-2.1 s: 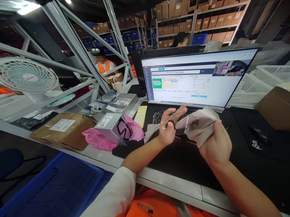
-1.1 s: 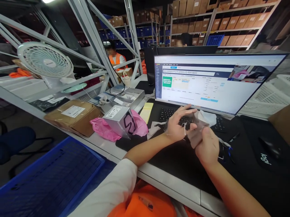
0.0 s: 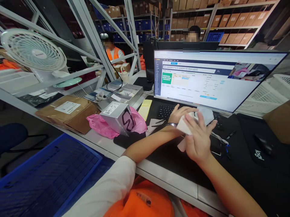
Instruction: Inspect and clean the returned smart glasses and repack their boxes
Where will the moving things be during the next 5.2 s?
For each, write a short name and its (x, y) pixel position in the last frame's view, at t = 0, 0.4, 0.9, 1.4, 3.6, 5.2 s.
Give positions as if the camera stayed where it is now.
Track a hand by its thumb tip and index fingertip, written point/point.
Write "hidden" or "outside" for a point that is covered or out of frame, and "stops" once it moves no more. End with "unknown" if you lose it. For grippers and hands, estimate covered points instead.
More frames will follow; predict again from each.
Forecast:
black-framed smart glasses: (181, 125) (182, 121) (181, 120) (179, 114) (145, 94) (150, 98)
light grey cleaning cloth: (186, 129) (189, 124) (186, 128) (204, 131) (246, 141) (246, 141)
left hand: (196, 120)/(198, 113) (192, 116)/(195, 108) (191, 115)/(194, 106) (189, 114)/(185, 100) (153, 90)/(152, 77) (161, 93)/(159, 81)
right hand: (190, 132)/(187, 116) (188, 132)/(187, 115) (189, 130)/(185, 115) (228, 118)/(209, 112) (172, 132)/(172, 132) unknown

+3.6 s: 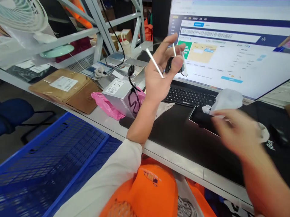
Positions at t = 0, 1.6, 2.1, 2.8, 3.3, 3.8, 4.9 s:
black-framed smart glasses: (165, 65) (170, 73) (146, 68) (165, 64) (202, 113) (229, 110) (210, 82)
left hand: (183, 57)/(178, 36) (191, 64)/(187, 46) (170, 54)/(164, 35) (182, 62)/(177, 40) (205, 112)/(215, 108) (216, 141)/(248, 127) (219, 89)/(211, 65)

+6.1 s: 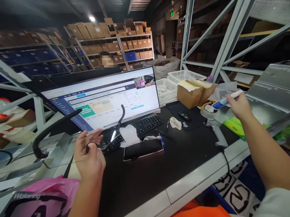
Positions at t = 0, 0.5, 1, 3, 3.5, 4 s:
black-framed smart glasses: (88, 145) (84, 169) (96, 174) (84, 174) (77, 178) (94, 146)
small spray bottle with blue label: (226, 100) (165, 151) (113, 165) (220, 116) hidden hidden
white tissue: hidden hidden hidden (213, 97) (189, 97) (122, 136)
left hand: (95, 143)/(86, 132) (85, 171)/(82, 160) (94, 179)/(88, 171) (89, 168)/(87, 167) (84, 170)/(81, 168) (91, 153)/(91, 147)
right hand: (223, 97)/(227, 94) (168, 130)/(161, 121) (115, 170)/(101, 164) (214, 103)/(215, 102) (192, 92)/(193, 93) (124, 137)/(129, 129)

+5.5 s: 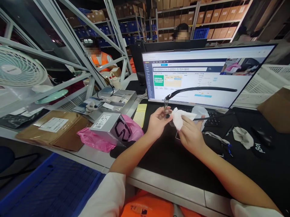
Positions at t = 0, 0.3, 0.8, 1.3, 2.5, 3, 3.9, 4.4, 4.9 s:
black-framed smart glasses: (172, 110) (170, 109) (163, 109) (181, 126) (169, 119) (164, 119) (170, 112) (163, 111) (168, 126)
white tissue: (179, 119) (181, 117) (231, 99) (185, 123) hidden hidden (178, 118) (177, 127) (220, 124)
left hand: (174, 116)/(170, 109) (171, 113)/(168, 107) (162, 112)/(162, 104) (182, 128)/(183, 120) (172, 124)/(168, 111) (169, 122)/(164, 110) (173, 119)/(164, 110) (166, 115)/(156, 108) (171, 122)/(162, 112)
right hand: (179, 128)/(172, 126) (184, 125)/(177, 123) (233, 105)/(233, 115) (192, 129)/(178, 123) unknown

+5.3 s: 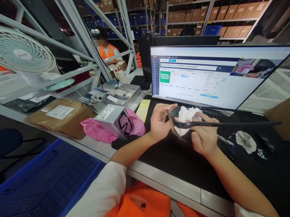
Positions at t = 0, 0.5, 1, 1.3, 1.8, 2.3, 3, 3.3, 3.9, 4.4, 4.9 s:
black-framed smart glasses: (177, 124) (176, 112) (174, 105) (170, 106) (168, 113) (179, 116) (173, 118) (179, 123) (187, 132) (179, 123) (179, 121)
white tissue: (188, 118) (186, 119) (186, 116) (187, 120) (214, 129) (187, 123) (227, 113) (203, 122) (194, 129) (213, 121) (211, 119)
left hand: (180, 121)/(172, 110) (178, 115)/(169, 107) (178, 112)/(170, 104) (175, 110)/(167, 103) (173, 112)/(167, 102) (183, 121)/(177, 110) (178, 120)/(173, 106) (185, 128)/(182, 113) (191, 137)/(191, 123) (182, 127)/(182, 116) (184, 127)/(181, 116)
right hand: (191, 129)/(185, 124) (187, 122)/(185, 116) (188, 121)/(185, 119) (191, 122)/(190, 122) (217, 129)/(222, 124) (191, 126)/(183, 121) (234, 112)/(228, 109) (208, 121)/(205, 121) (194, 132)/(200, 139) (205, 120)/(207, 130) (210, 120)/(207, 118)

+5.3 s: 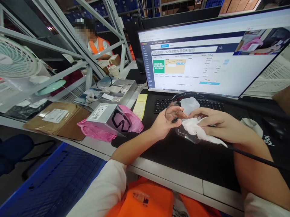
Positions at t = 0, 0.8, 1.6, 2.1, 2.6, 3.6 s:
black-framed smart glasses: (180, 119) (170, 103) (175, 116) (173, 109) (174, 111) (174, 108)
white tissue: (199, 130) (198, 119) (186, 117) (196, 111) (195, 113) (197, 107)
left hand: (184, 122)/(182, 110) (170, 106)/(162, 95) (169, 112)/(176, 103) (168, 107)/(172, 97) (170, 107)/(175, 99) (167, 105)/(171, 95)
right hand: (198, 130)/(195, 132) (193, 114)/(187, 115) (182, 124)/(180, 124) (197, 116)/(191, 109) (192, 119)/(192, 117) (197, 114)/(198, 111)

